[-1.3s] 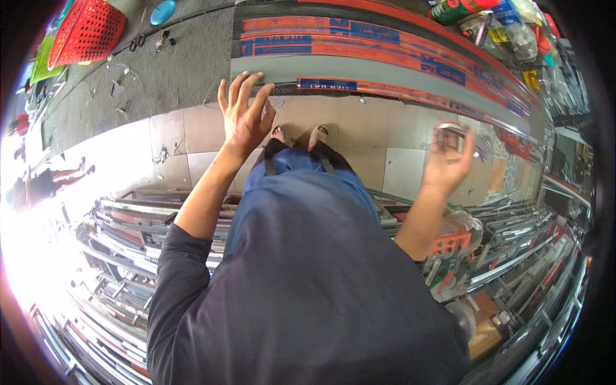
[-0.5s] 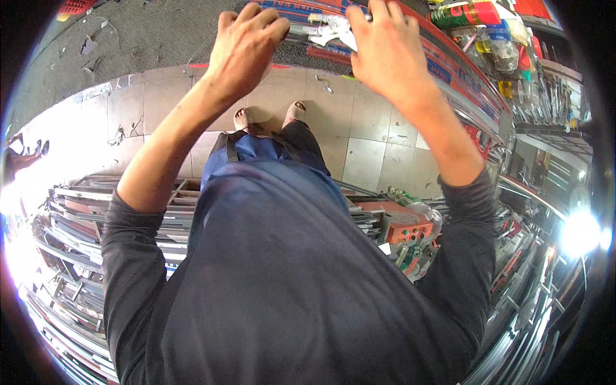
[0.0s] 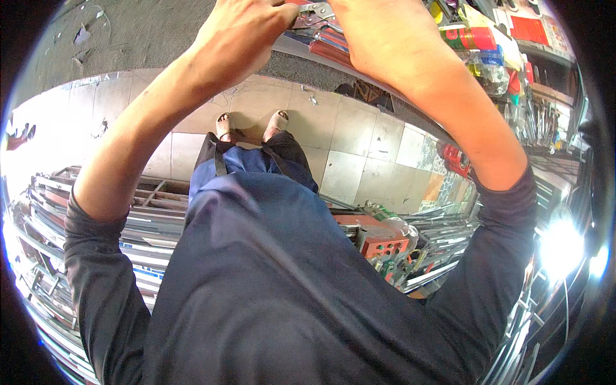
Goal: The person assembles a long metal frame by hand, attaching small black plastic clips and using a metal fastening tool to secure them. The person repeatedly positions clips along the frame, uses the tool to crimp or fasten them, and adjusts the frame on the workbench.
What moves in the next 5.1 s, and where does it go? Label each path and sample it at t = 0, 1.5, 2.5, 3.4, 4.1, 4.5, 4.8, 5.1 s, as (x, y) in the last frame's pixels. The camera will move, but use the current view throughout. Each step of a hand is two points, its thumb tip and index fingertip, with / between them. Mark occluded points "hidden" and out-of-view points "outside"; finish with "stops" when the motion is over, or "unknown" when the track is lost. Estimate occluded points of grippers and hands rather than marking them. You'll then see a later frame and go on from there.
silver metal crimping pliers: (314, 15) (306, 2) (298, 3) (290, 6) (292, 6) (288, 6) (291, 3) (283, 11)
left hand: (260, 33)/(274, 23) (266, 19)/(282, 8) (271, 19)/(284, 14) (266, 22)/(283, 16) (274, 14)/outside (273, 15)/outside (272, 21)/(278, 5) (272, 28)/(264, 14)
right hand: (351, 25)/(350, 0) outside outside (328, 2)/outside (338, 6)/outside (332, 7)/outside (325, 7)/outside (323, 12)/(314, 1)

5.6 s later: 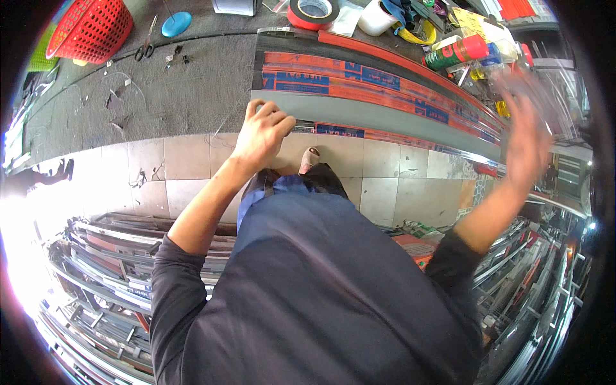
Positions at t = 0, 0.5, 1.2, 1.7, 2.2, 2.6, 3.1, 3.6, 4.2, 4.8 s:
silver metal crimping pliers: (534, 96) (499, 291) (179, 161) (86, 141) (74, 123) stops
black-handled scissors: (146, 44) (146, 44) (146, 44) (146, 44) (146, 44) (146, 44) (146, 44) (146, 44) (158, 29) (187, 41)
thin gray cord: (219, 127) (219, 127) (219, 127) (219, 127) (219, 127) (227, 123) (180, 136) (154, 142) hidden hidden
left hand: (284, 128)/(285, 126) (286, 137)/(294, 123) (172, 151)/(197, 129) (89, 129)/(89, 136) (101, 104)/(93, 106) (242, 140)/(242, 136) (167, 150)/(184, 141) (129, 152)/(135, 144) (63, 163)/(67, 156) (27, 190)/(30, 184)
right hand: (530, 113)/(517, 85) (510, 288)/(511, 281) (193, 183)/(192, 145) (241, 178)/(241, 165) (263, 158)/(261, 151) (247, 98)/(245, 95) (185, 126)/(183, 124) (158, 136)/(157, 131) (163, 45)/(178, 39) (198, 48)/(206, 47)

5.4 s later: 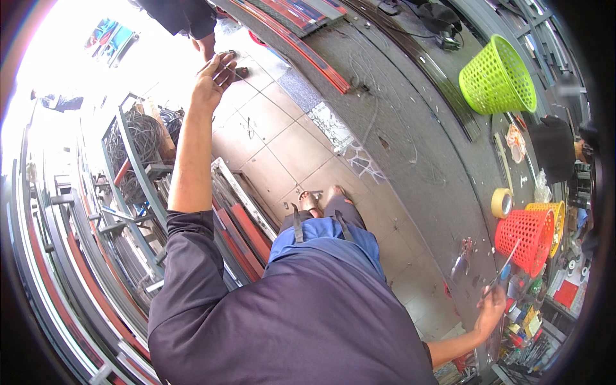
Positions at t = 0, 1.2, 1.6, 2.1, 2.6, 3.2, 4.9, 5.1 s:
black-handled scissors: (499, 277) (190, 18) (181, 13) outside (172, 14) (180, 58) (147, 33) (150, 34)
thin gray cord: hidden (187, 40) (181, 32) (179, 37) (172, 34) hidden (158, 46) (160, 48)
left hand: (216, 56)/(226, 55) (176, 33)/(184, 32) (176, 30)/(185, 29) (170, 29)/(178, 28) (157, 25)/(165, 23) (149, 35)/(156, 33) (144, 42)/(150, 39) (147, 43)/(153, 40)
right hand: (487, 289)/(488, 288) (195, 23)/(199, 35) (187, 17)/(186, 29) (176, 5)/(181, 7) (180, 12)/(182, 26) (175, 63)/(187, 67) (154, 27)/(162, 36) (156, 31)/(165, 35)

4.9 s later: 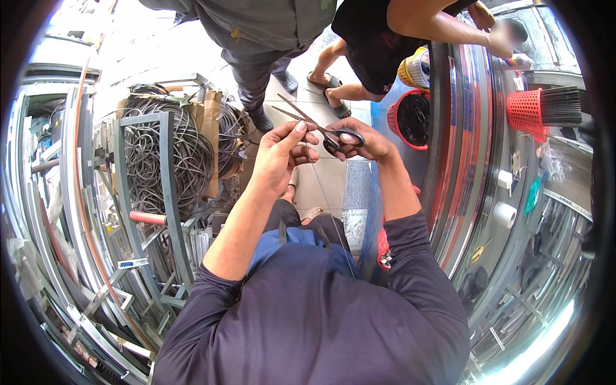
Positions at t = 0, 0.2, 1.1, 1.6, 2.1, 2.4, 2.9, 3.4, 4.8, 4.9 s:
black-handled scissors: (323, 130) (323, 132) (293, 87) (317, 135) (358, 243) (357, 287) (331, 312) (325, 324) hidden hidden
thin gray cord: (316, 177) (314, 179) (309, 174) (300, 164) hidden hidden hidden hidden hidden hidden
left hand: (300, 125)/(311, 127) (301, 126)/(312, 129) (302, 130)/(309, 133) (294, 126)/(300, 128) (334, 189)/(338, 190) (352, 268)/(354, 265) (344, 305)/(345, 300) (346, 317)/(344, 315) (322, 381)/(320, 377) (319, 380)/(317, 377)
right hand: (344, 136)/(333, 148) (337, 142)/(337, 148) (292, 81)/(293, 97) (313, 133)/(315, 147) (353, 246)/(355, 246) (350, 294)/(353, 292) (327, 318)/(327, 315) (319, 322)/(327, 317) outside/(354, 384) outside/(357, 384)

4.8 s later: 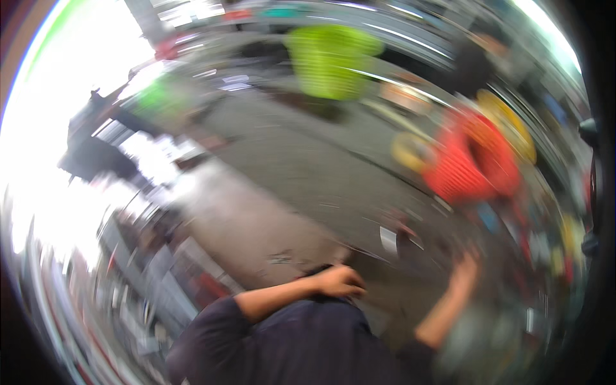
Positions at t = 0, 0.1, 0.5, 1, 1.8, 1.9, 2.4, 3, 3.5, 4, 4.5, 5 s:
black-handled scissors: hidden hidden (486, 244) (493, 225) stops
small black plastic clip: hidden hidden hidden (491, 250) (476, 239) (482, 244) (482, 278) (492, 268) (494, 262) stops
left hand: (362, 292)/(359, 293) (370, 298)/(368, 299) (427, 317)/(423, 317) (469, 307)/(466, 311) (462, 313)/(460, 313) (462, 310)/(460, 310) (470, 304)/(469, 303) (481, 304)/(480, 302) (478, 309)/(476, 309) (472, 310)/(471, 307) (470, 304)/(466, 303) (464, 305)/(462, 304)
right hand: (460, 253)/(466, 240) (462, 244)/(466, 234) (483, 255)/(486, 247) (488, 253)/(489, 249) (472, 244)/(475, 238) (476, 244)/(479, 241) (476, 278)/(475, 275) (484, 270)/(485, 267) (479, 300)/(477, 296) (475, 307)/(473, 305) (478, 303)/(476, 301) (477, 294)/(475, 288)

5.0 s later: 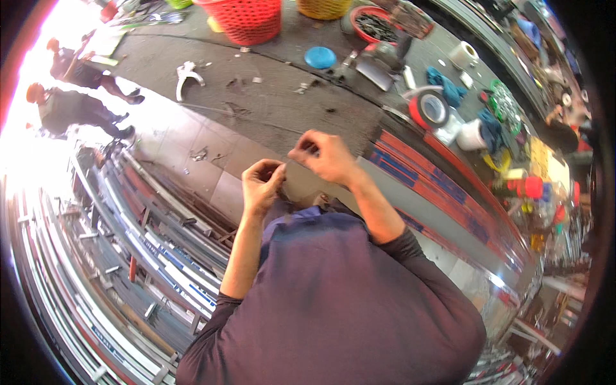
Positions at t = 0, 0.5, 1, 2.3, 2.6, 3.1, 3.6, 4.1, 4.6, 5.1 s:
thin gray cord: (287, 166) (288, 164) (273, 141) (270, 146) (270, 145) (274, 149) (292, 144) (291, 147) (288, 119) (363, 99)
small black plastic clip: (330, 110) (335, 106) (299, 116) (271, 137) (269, 136) (274, 142) (289, 137) (300, 139) (326, 112) (323, 90)
left hand: (285, 168)/(284, 168) (282, 163)/(281, 164) (267, 147)/(270, 147) (265, 146)/(270, 145) (262, 147)/(269, 146) (270, 152)/(275, 152) (285, 143)/(290, 146) (286, 143)/(289, 151) (242, 146)/(243, 147) (194, 66)/(188, 58)
right hand: (295, 152)/(302, 147) (326, 107)/(339, 104) (303, 129)/(298, 105) (273, 150)/(268, 130) (274, 149)/(271, 131) (286, 149)/(280, 137) (295, 136)/(293, 132) (297, 138)/(301, 134) (472, 64)/(469, 64) (412, 97)/(412, 100)

